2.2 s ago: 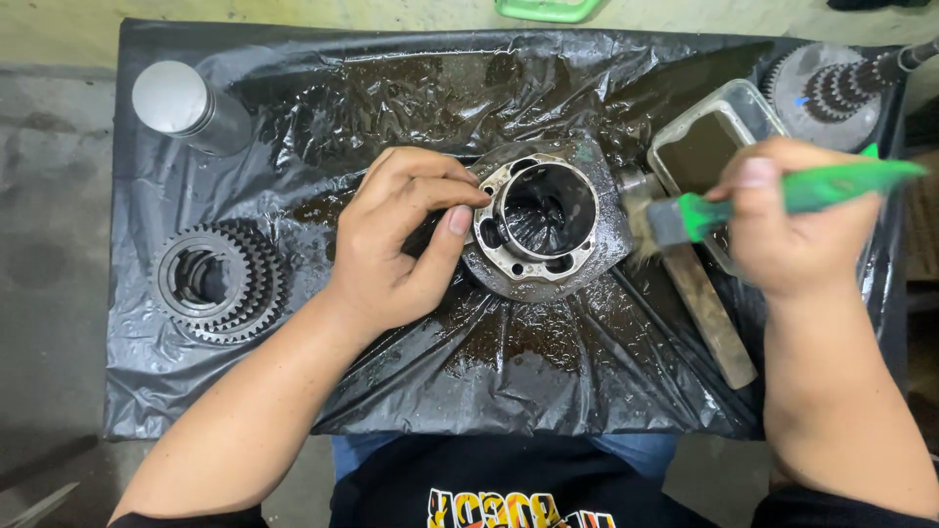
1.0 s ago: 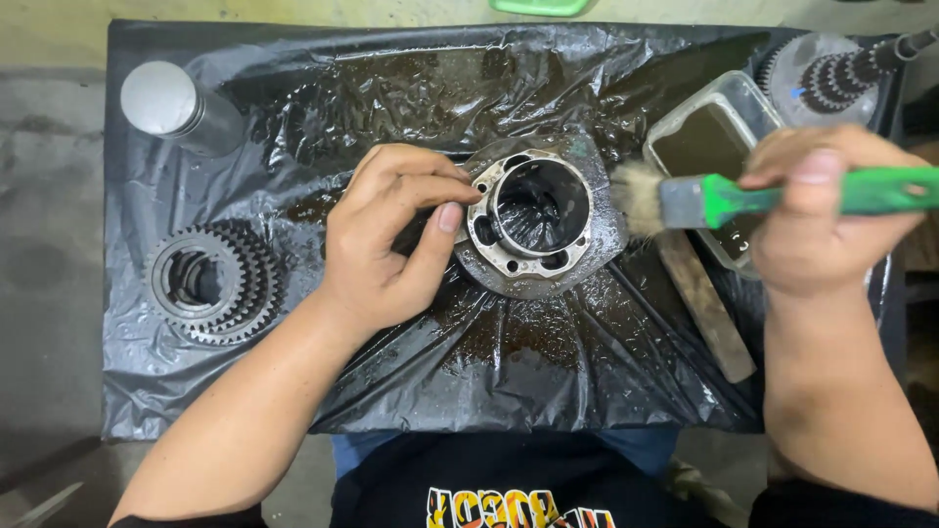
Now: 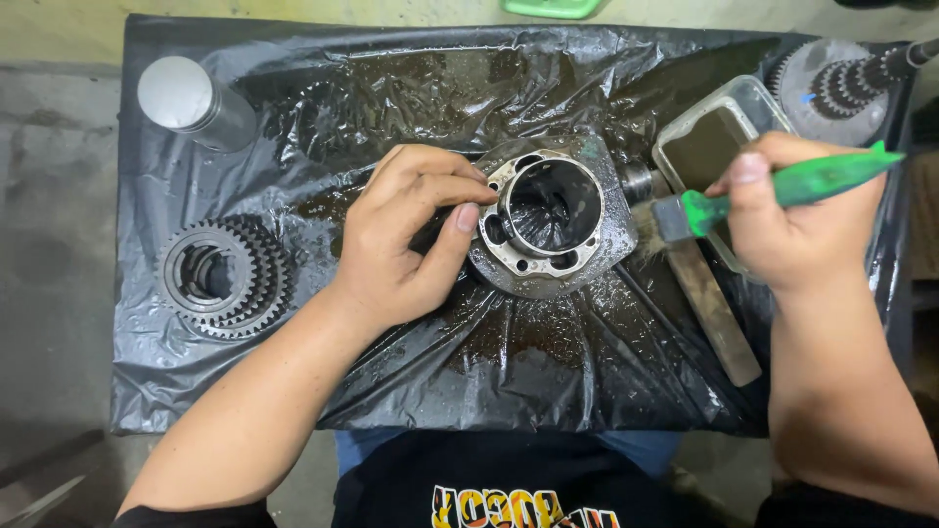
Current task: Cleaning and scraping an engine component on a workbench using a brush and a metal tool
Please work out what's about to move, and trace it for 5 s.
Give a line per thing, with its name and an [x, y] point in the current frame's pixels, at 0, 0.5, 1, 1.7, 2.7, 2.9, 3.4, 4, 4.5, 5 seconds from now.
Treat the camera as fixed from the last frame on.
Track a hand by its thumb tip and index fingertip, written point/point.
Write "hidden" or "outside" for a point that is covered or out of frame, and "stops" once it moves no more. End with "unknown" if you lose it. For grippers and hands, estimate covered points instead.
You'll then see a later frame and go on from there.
green-handled paintbrush: [756, 195] [780, 205] [772, 195] [752, 196] [769, 199] [790, 207] [786, 195] [759, 198] [775, 208] [758, 200]
right hand: [749, 152]/[722, 189] [813, 155]/[771, 186] [783, 146]/[746, 184] [753, 149]/[726, 192] [779, 153]/[739, 186] [803, 162]/[757, 190] [782, 149]/[745, 186] [765, 157]/[735, 196] [794, 159]/[752, 195] [751, 159]/[722, 200]

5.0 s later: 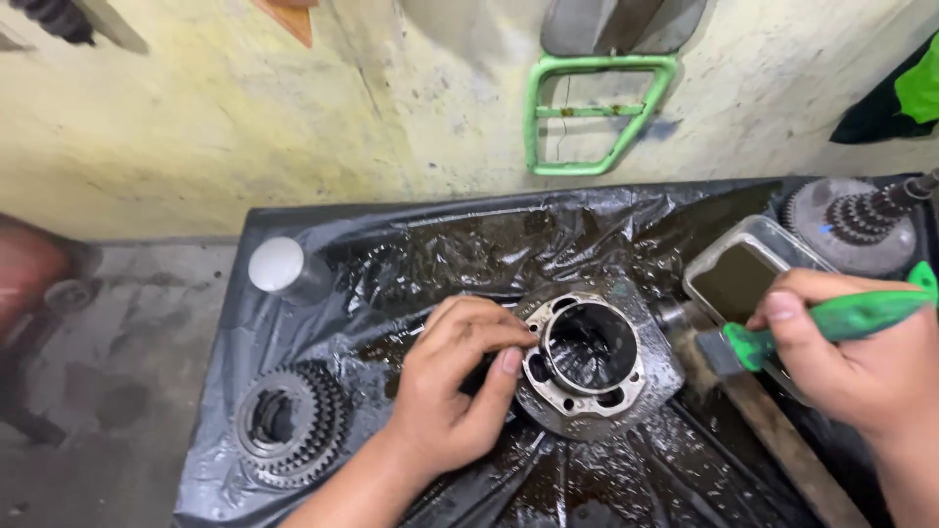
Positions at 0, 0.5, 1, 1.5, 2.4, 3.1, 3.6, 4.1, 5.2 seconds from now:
green-handled paintbrush: [800, 331] [802, 345] [818, 330] [823, 331] [813, 332] [804, 331] [817, 342] [828, 339] [798, 336]
right hand: [778, 294]/[763, 331] [825, 296]/[791, 338] [807, 289]/[784, 327] [816, 288]/[787, 320] [801, 288]/[779, 319] [787, 293]/[770, 323] [791, 303]/[777, 333] [802, 299]/[783, 329] [780, 297]/[764, 328]

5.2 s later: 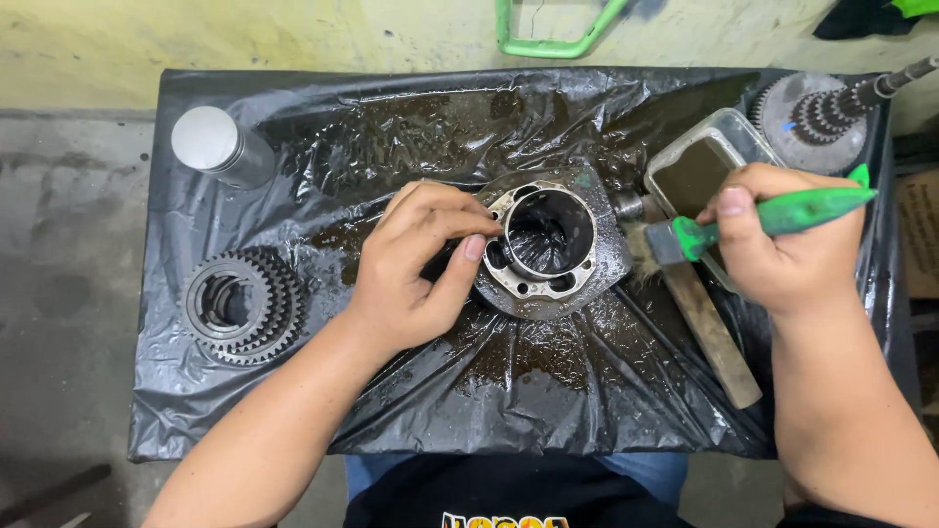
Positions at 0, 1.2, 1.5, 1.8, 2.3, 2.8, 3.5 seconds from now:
green-handled paintbrush: [745, 224] [906, 188] [910, 192] [858, 175] [784, 138] [749, 139] [749, 139]
rusty flat metal scraper: [703, 315] [703, 315] [703, 315] [703, 315] [703, 315] [694, 283] [723, 282]
right hand: [737, 187]/[716, 218] outside/[913, 156] outside/[920, 149] outside/[920, 136] [849, 89]/[904, 52] [715, 297]/[748, 307] [754, 336]/[791, 316]

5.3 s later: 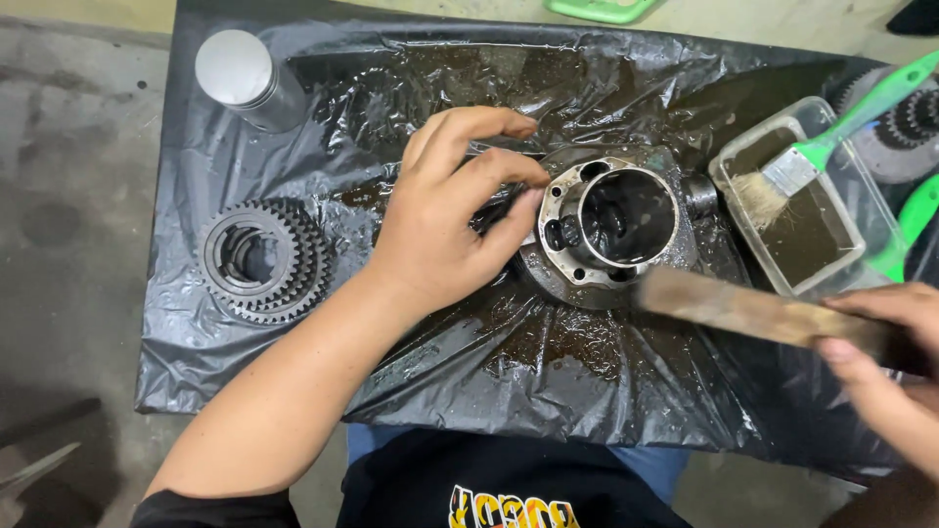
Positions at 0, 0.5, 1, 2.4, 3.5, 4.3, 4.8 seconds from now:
rusty flat metal scraper: [770, 315] [715, 254] [679, 267] [736, 260] [721, 265] [788, 230] [764, 238]
engine cylinder block: [616, 227] [618, 221] [621, 216] [628, 216] [622, 218] [626, 212] [626, 211]
left hand: [537, 186]/[540, 178] [591, 307]/[607, 189] [596, 297]/[621, 195] [570, 217]/[585, 184] [574, 238]/[596, 198] [575, 246]/[601, 212] [584, 251]/[605, 213]
right hand: [827, 347]/[836, 305] [735, 233]/[780, 207] [684, 262]/[741, 242] [722, 255]/[781, 222] [718, 263]/[780, 216] [794, 239]/[851, 198] [766, 252]/[822, 208]

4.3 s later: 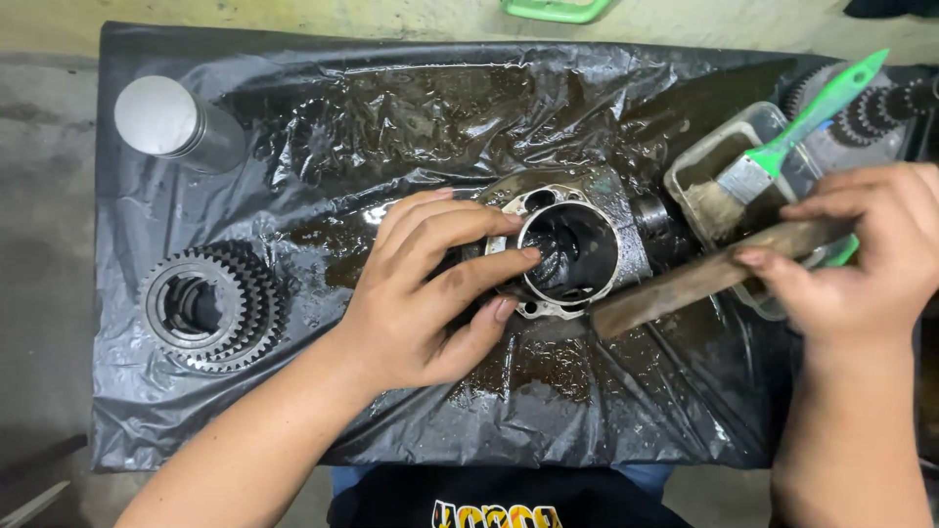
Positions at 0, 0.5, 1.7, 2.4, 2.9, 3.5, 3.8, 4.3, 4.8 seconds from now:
rusty flat metal scraper: [716, 273] [690, 287] [649, 307] [623, 313] [624, 312] [625, 315] [692, 286] [685, 289] [662, 301]
left hand: [503, 298]/[529, 259] [512, 303]/[534, 260] [510, 305]/[536, 261] [518, 357]/[539, 273] [519, 350]/[540, 271] [516, 344]/[537, 269] [513, 345]/[537, 274] [516, 348]/[539, 276] [515, 339]/[538, 272]
right hand: [742, 258]/[798, 211] [716, 272]/[771, 222] [671, 298]/[722, 241] [646, 306]/[707, 250] [645, 305]/[699, 251] [646, 307]/[703, 254] [716, 272]/[771, 221] [706, 279]/[762, 228] [690, 291]/[744, 236]

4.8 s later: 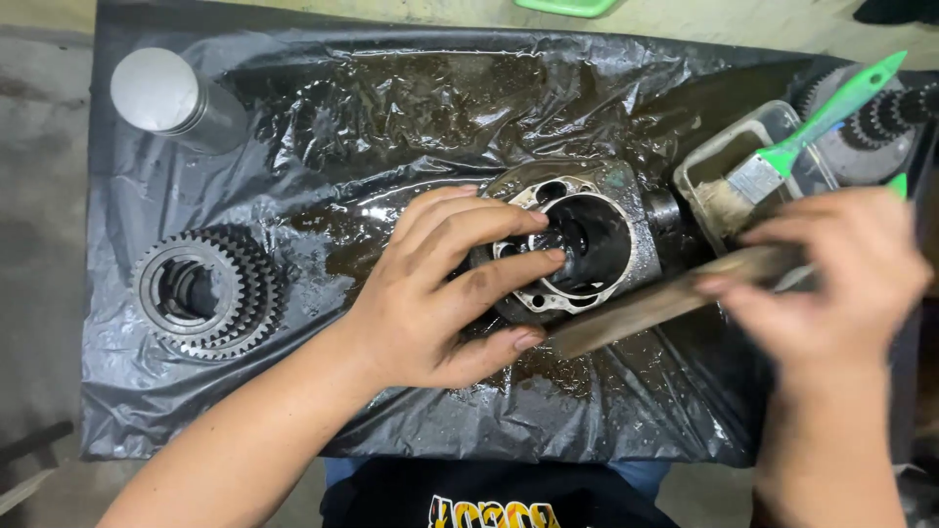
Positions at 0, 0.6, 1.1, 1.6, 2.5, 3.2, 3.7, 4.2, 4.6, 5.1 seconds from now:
green-handled paintbrush: [798, 142] [798, 142] [798, 142] [798, 142] [897, 159] [830, 157] [839, 144] [874, 147] [868, 170] [852, 194]
rusty flat metal scraper: [672, 299] [840, 254] [578, 238] [468, 200] [476, 193] [472, 191] [465, 187] stops
left hand: [531, 333]/[554, 265] [517, 354]/[546, 283] [545, 423]/[554, 326] [507, 328]/[514, 312] [509, 321]/[502, 305] stops
right hand: [701, 290]/[758, 235] outside/[892, 214] [649, 390]/[618, 387] [797, 267]/[762, 261] [937, 123]/outside [818, 131]/[834, 146] [853, 108]/[856, 129] [924, 107]/[933, 112] [856, 156]/[858, 159] [834, 166]/[843, 178]

